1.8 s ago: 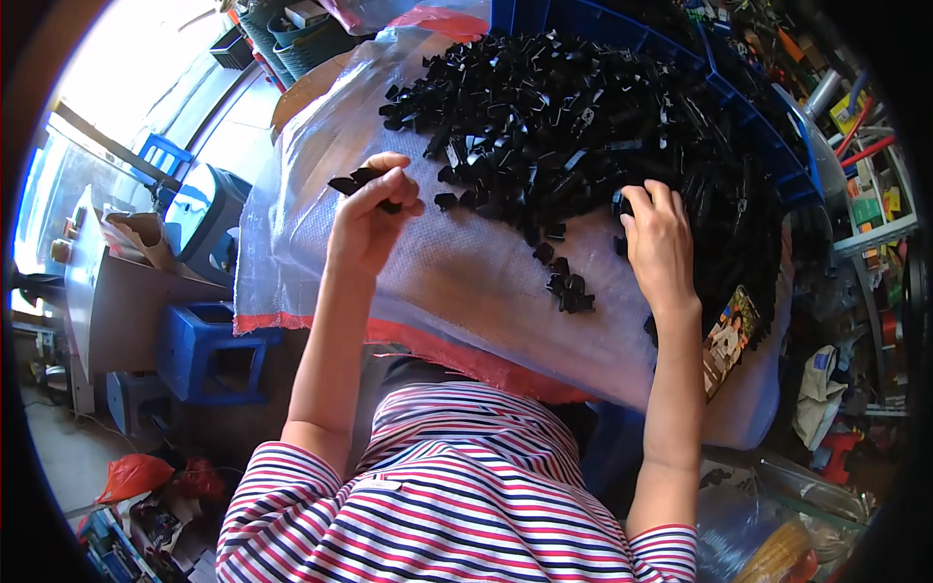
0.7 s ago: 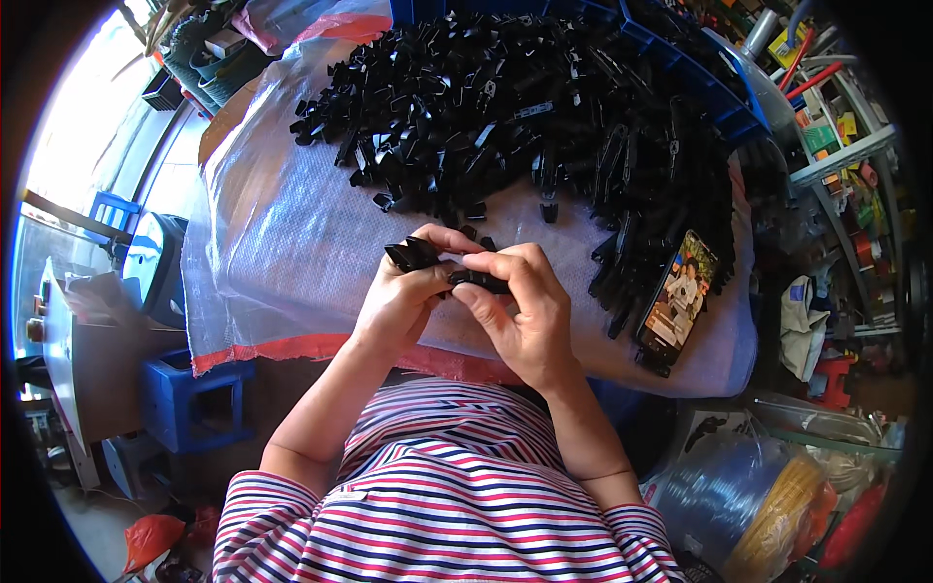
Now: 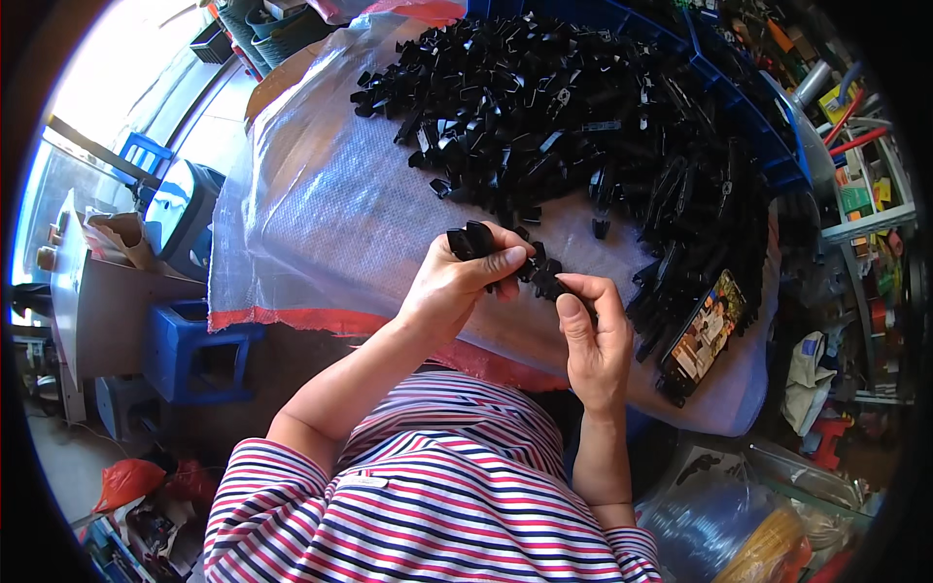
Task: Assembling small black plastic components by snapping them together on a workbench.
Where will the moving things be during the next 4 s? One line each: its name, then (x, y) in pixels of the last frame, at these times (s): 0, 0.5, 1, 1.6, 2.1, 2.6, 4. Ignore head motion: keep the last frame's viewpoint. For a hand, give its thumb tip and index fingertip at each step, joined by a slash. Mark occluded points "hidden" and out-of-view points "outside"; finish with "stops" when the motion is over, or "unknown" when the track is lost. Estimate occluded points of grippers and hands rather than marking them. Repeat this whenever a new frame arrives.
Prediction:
bunch of assembled black plastic clips: (472, 243) (467, 255) (377, 138) (370, 157) (435, 198) (464, 215) (465, 224)
long black plastic clip body: (566, 296) (528, 271) hidden hidden hidden hidden hidden
long black plastic clip body: hidden hidden hidden (616, 197) (609, 245) (541, 259) (548, 271)
small black plastic cap: hidden hidden hidden (418, 177) (476, 222) (510, 238) (517, 241)
left hand: (520, 251)/(521, 250) (520, 253)/(529, 249) (413, 152)/(401, 137) (408, 176)/(406, 164) (461, 217)/(469, 201) (495, 232)/(511, 212) (508, 226)/(505, 224)
right hand: (566, 296)/(566, 278) (529, 267)/(535, 268) (596, 195)/(610, 151) (583, 241)/(594, 216) (597, 250)/(607, 232) (542, 272)/(553, 244) (546, 282)/(556, 260)

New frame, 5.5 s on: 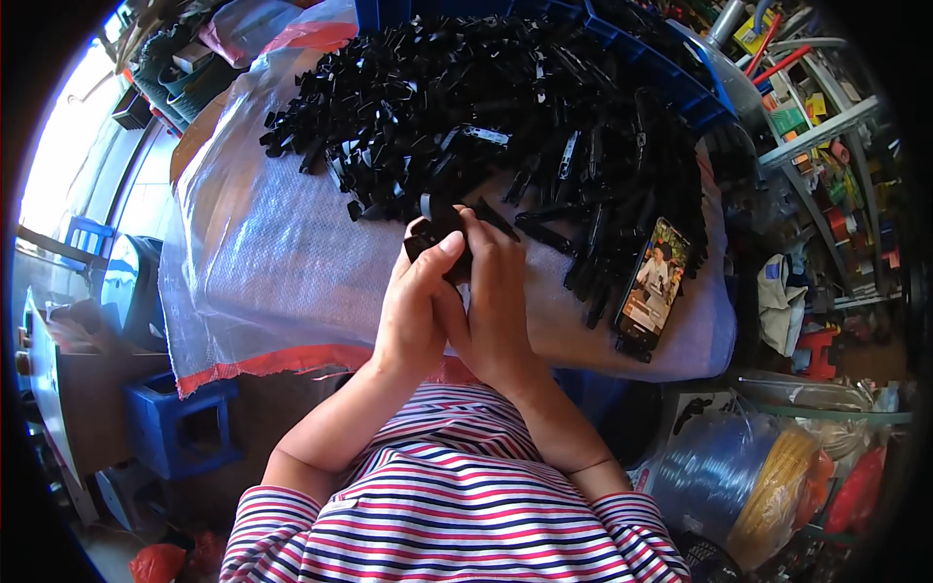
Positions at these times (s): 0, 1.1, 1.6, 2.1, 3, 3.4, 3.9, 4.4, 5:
long black plastic clip body: hidden hidden (502, 255) (524, 290) (514, 293) (516, 289) (519, 222) (520, 240) (535, 235)
left hand: (447, 244)/(452, 221) (301, 153)/(296, 130) (474, 297)/(481, 271) (338, 178)/(336, 147) (349, 189)/(342, 159) (358, 186)/(355, 169) (411, 232)/(405, 181) (468, 268)/(498, 191) (455, 219)/(473, 143)
right hand: (434, 277)/(466, 213) (624, 92)/(620, 64) (488, 270)/(472, 240) (500, 284)/(502, 269) (489, 289)/(494, 275) (487, 284)/(493, 264) (513, 214)/(508, 206) (482, 245)/(495, 221) (510, 234)/(523, 220)

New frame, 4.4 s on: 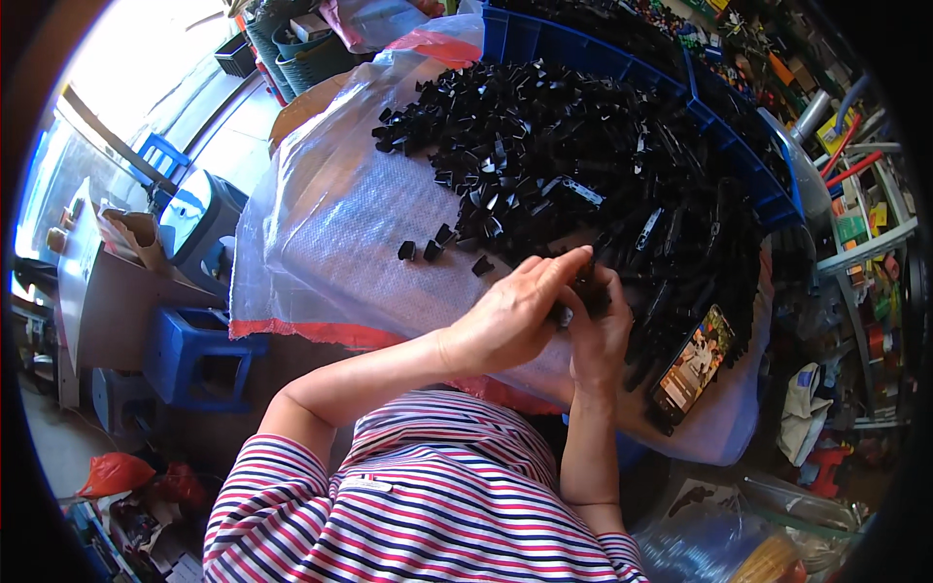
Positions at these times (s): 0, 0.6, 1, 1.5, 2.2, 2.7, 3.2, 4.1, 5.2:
long black plastic clip body: (592, 293) (606, 292) (623, 283) (619, 302) (657, 290) (589, 302) (618, 282) (605, 294) (573, 296)
left hand: (540, 305)/(586, 245) (540, 258)/(575, 195) (428, 168)/(432, 150) (455, 186)/(466, 169) (455, 259)/(447, 207) (468, 244)/(463, 188) (554, 345)/(572, 320) (539, 327)/(548, 303) (523, 306)/(534, 287)
right hand: (559, 288)/(574, 270) (585, 285)/(598, 275) (608, 272)/(631, 249) (594, 282)/(612, 256) (638, 279)/(673, 258) (577, 293)/(590, 271) (609, 284)/(613, 267) (593, 286)/(604, 271) (564, 301)/(576, 279)

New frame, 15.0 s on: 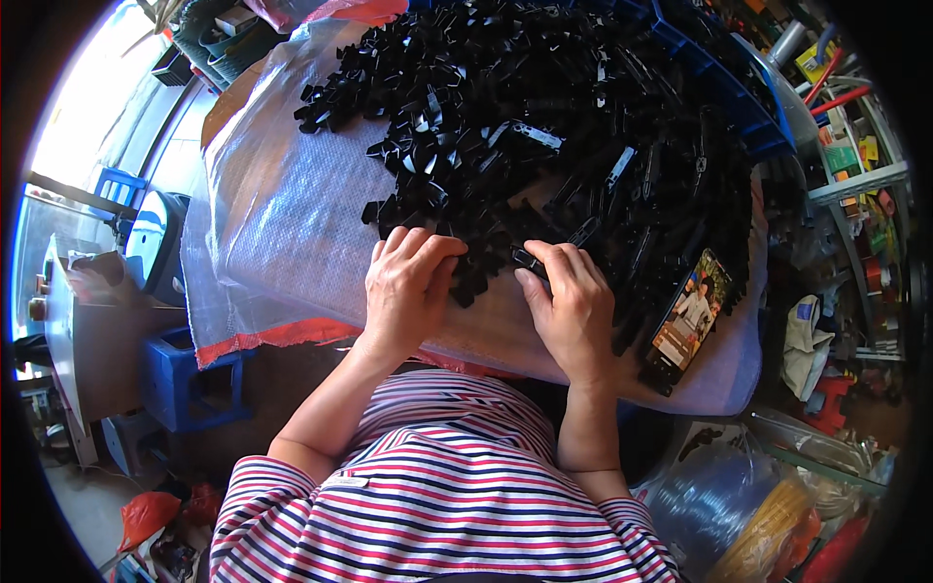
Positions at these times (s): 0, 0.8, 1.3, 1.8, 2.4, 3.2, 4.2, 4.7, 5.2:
long black plastic clip body: hidden (466, 299) (497, 302) (532, 289) (507, 297) (477, 284) (347, 216) (415, 243) (425, 248)
small black plastic cap: hidden (426, 251) (471, 283) (478, 280) (480, 274) hidden hidden hidden hidden
long black plastic clip body: hidden hidden hidden hidden hidden hidden (586, 233) (540, 278) (522, 299)
small black plastic cap: hidden hidden hidden hidden hidden hidden (399, 217) (476, 263) (483, 270)
left hand: (451, 261)/(459, 248) (417, 248)/(428, 235) (472, 284)/(480, 256) (463, 254)/(485, 258) (469, 258)/(485, 258) (464, 286)/(488, 271) (382, 222)/(388, 207) (459, 239)/(482, 246) (476, 248)/(487, 252)

